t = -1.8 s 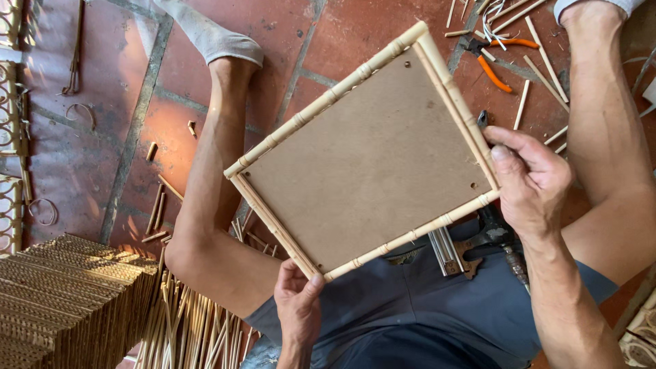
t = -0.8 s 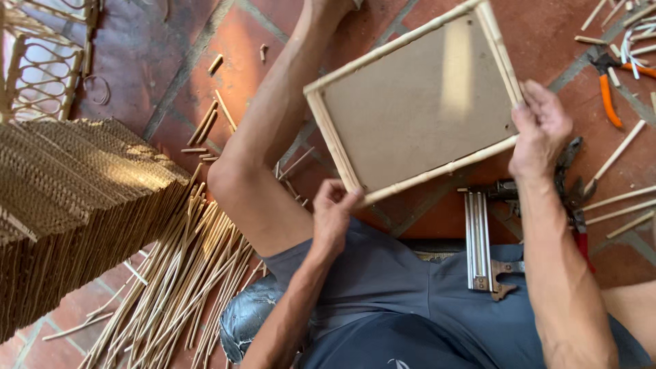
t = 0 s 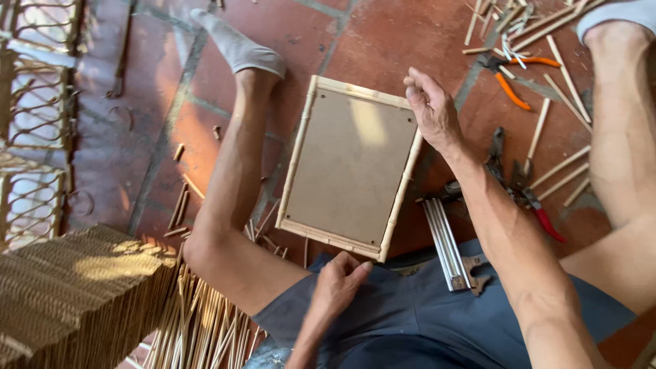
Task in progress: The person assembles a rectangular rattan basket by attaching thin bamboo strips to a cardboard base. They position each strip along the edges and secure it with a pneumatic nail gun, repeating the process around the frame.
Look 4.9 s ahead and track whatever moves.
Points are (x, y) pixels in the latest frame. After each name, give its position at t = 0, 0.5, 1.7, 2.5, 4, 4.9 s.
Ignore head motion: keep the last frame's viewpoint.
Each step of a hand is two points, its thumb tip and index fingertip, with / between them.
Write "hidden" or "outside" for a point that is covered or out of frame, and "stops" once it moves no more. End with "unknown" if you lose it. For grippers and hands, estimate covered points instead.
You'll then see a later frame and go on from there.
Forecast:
rectangular rattan basket with cardboard base: (351, 167) (357, 153) stops
black-handled pliers: (496, 157) (496, 157) (496, 157) (492, 133) hidden (421, 68)
red-handled pruning shears: (529, 198) (529, 198) (536, 206) (519, 188) stops
left hand: (367, 263)/(357, 265) (384, 187)/(364, 148) (390, 189)/(366, 151) (398, 175)/(370, 135) (416, 171)/(381, 124) (416, 170)/(381, 121)
right hand: (416, 89)/(417, 72) (507, 181)/(522, 165) (534, 205)/(540, 214) (500, 144)/(507, 140) (419, 64)/(408, 59) (447, 78)/(454, 76)

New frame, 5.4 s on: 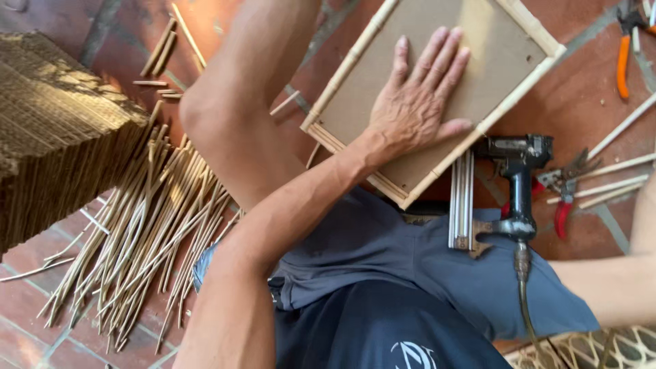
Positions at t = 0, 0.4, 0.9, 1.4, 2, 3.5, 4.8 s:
rectangular rattan basket with cardboard base: (433, 84) (433, 84) (433, 84) (433, 84) (436, 97) outside outside
black-handled pliers: outside outside outside outside (647, 160) stops
left hand: (472, 128)/(460, 50) (470, 124)/(462, 42) (475, 124)/(465, 41) (465, 103)/(466, 41) (357, 67)/(350, 85) (468, 297)/(487, 237) (496, 336)/(523, 300)
right hand: (526, 31)/(526, 22) (507, 17)/(501, 2) (540, 31)/outside (645, 35)/outside (493, 118)/(486, 110) outside outside

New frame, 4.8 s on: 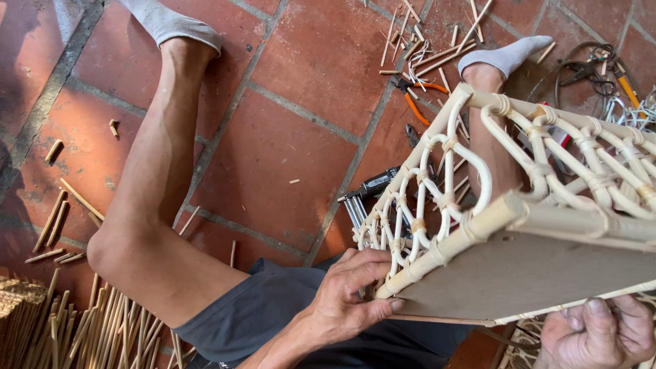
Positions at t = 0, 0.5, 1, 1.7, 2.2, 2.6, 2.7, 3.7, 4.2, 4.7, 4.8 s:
rectangular rattan basket with cardboard base: (523, 231) (483, 237) (483, 255) (438, 251) (408, 162) (301, 150) (297, 151) (302, 161) (305, 162) (306, 157) (288, 150)
left hand: (402, 308)/(402, 269) (384, 270)/(387, 237) (372, 271)/(378, 245) (364, 256)/(375, 236) (317, 182)/(323, 174) (268, 108)/(263, 106) (265, 113)/(261, 111) (261, 147)/(255, 119) (260, 178)/(257, 145) (263, 136)/(261, 113) (261, 103)/(252, 96)

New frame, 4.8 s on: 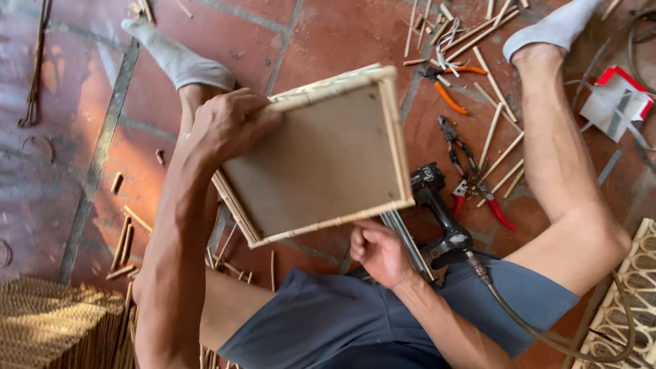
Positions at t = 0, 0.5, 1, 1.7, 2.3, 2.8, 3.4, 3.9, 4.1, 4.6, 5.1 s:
rectangular rattan basket with cardboard base: (313, 159) (335, 158) (323, 147) (324, 159) stops
pair of long thin bamboo strips: hidden hidden hidden (187, 255) (176, 222) (299, 247) (280, 239) (293, 225) (299, 227) (307, 225) (301, 229)
left hand: (277, 118)/(269, 111) (299, 118)/(293, 119) (256, 121)/(247, 113) (182, 281)/(179, 281) (188, 251)/(185, 244) (262, 293)/(259, 271) (223, 282)/(215, 261) (257, 275)/(242, 248) (289, 242)/(284, 228) (294, 235)/(288, 232) (297, 236)/(289, 235)
right hand: (368, 227)/(358, 220) (375, 205)/(378, 209) (400, 207)/(392, 200) (446, 200)/(460, 192) (419, 209)/(421, 193) (325, 225)/(312, 216) (327, 210)/(317, 202) (339, 206)/(327, 197) (340, 210)/(332, 199) (340, 210)/(336, 204) (340, 211)/(337, 205)

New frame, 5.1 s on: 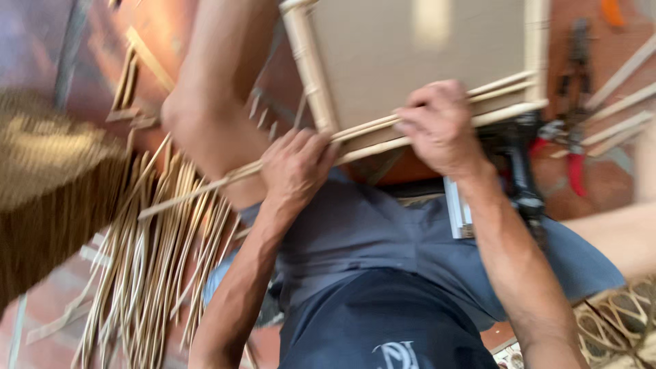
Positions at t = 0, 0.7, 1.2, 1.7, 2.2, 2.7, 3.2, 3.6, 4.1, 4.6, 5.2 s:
rectangular rattan basket with cardboard base: (422, 59) (422, 59) (422, 59) (422, 59) (422, 59) (417, 60) (388, 51) (394, 49) (385, 50) (386, 53) (395, 58)
red-handled pruning shears: (567, 146) (544, 134) (484, 186) (407, 164) (617, 172) (574, 136) (565, 133) stops
pair of long thin bamboo strips: (343, 136) (327, 136) (412, 102) (401, 113) hidden hidden hidden hidden hidden hidden hidden
cut thin bamboo strip: hidden hidden hidden hidden (537, 106) (537, 106) (609, 55) outside outside outside outside
left hand: (336, 144)/(327, 141) (314, 144)/(304, 138) (369, 122)/(358, 121) (387, 123)/(376, 127) (149, 121)/(142, 119) outside outside outside outside outside outside
right hand: (398, 126)/(399, 118) (520, 153)/(577, 129) (459, 213)/(462, 179) (388, 180)/(395, 162) (551, 163)/(568, 146) (542, 134)/(592, 109) (613, 73)/(607, 66) outside outside outside outside

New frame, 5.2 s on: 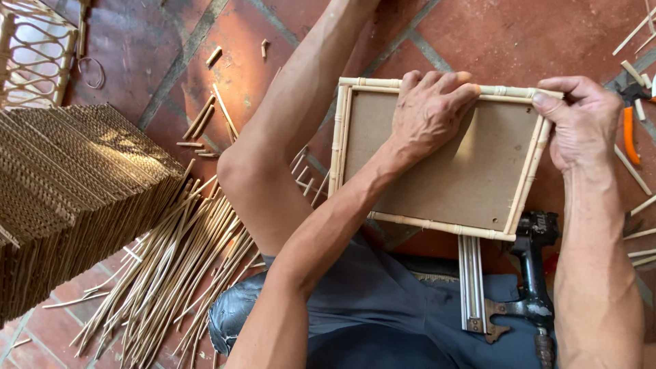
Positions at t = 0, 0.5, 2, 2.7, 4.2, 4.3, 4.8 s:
black pneumatic nail gun: (528, 272) (528, 272) (586, 194) (555, 191) (454, 178) (439, 172) (428, 165)
cut thin bamboo strip: (451, 95) (472, 118) (464, 104) (459, 106) (434, 99) (431, 99) (415, 99)
left hand: (474, 98)/(476, 90) (474, 105)/(484, 102) (488, 109)/(490, 102) (491, 108)/(492, 102) (388, 76)/(375, 72) (390, 75)/(380, 74) (391, 74)/(384, 76)
right hand: (537, 101)/(546, 85) (608, 182)/(608, 195) (601, 196)/(586, 169) (561, 191)/(552, 164) (463, 175)/(453, 151) (453, 169)/(443, 146) (452, 169)/(440, 139)

